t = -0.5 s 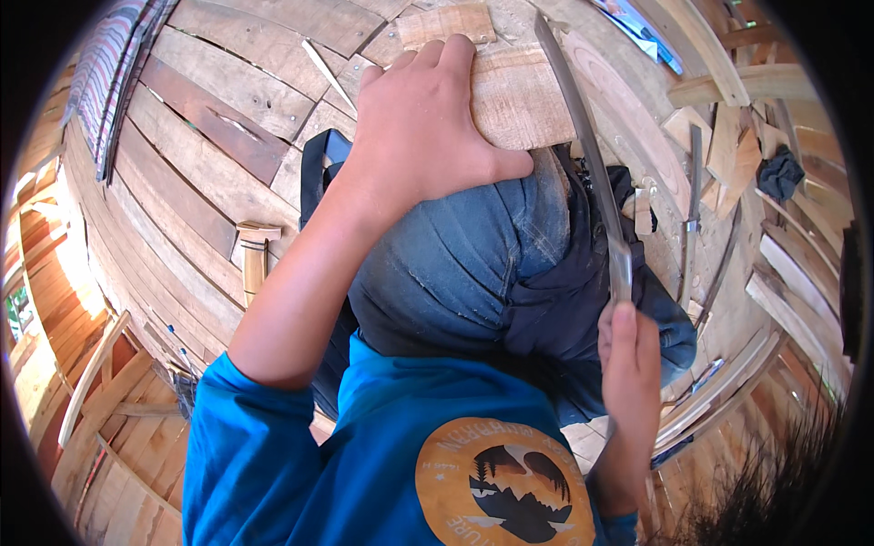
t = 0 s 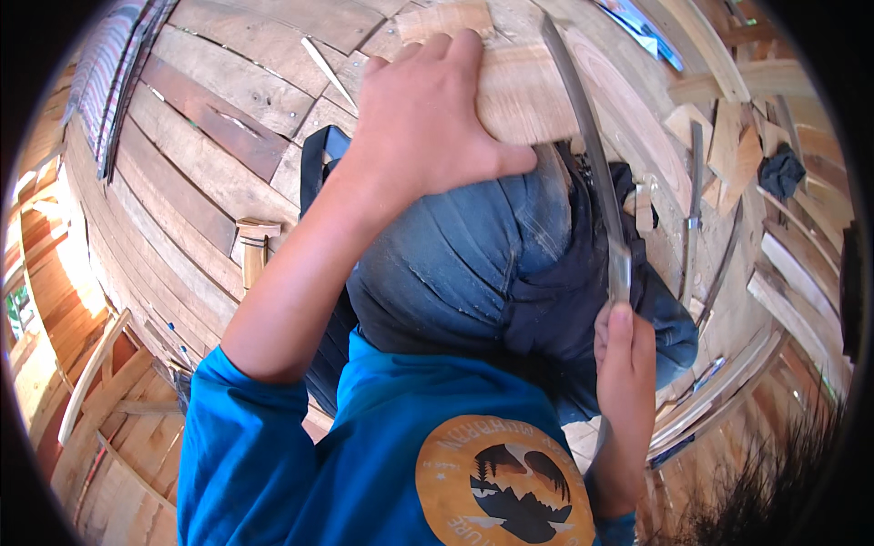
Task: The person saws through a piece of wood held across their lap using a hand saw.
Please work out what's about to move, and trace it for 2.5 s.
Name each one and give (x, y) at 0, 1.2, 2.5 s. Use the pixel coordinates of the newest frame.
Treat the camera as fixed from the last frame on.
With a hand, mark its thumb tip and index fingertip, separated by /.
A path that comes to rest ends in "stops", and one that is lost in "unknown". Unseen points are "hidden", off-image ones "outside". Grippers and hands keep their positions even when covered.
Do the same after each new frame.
hand saw with long steel blade: (604, 184) (587, 135) (584, 149)
flat light wooden board: (509, 96) (505, 98) (490, 108)
left hand: (510, 144)/(457, 68) (506, 146)/(453, 62) (487, 164)/(438, 72)
right hand: (619, 298)/(603, 341) (608, 226)/(594, 278) (609, 293)/(623, 255)

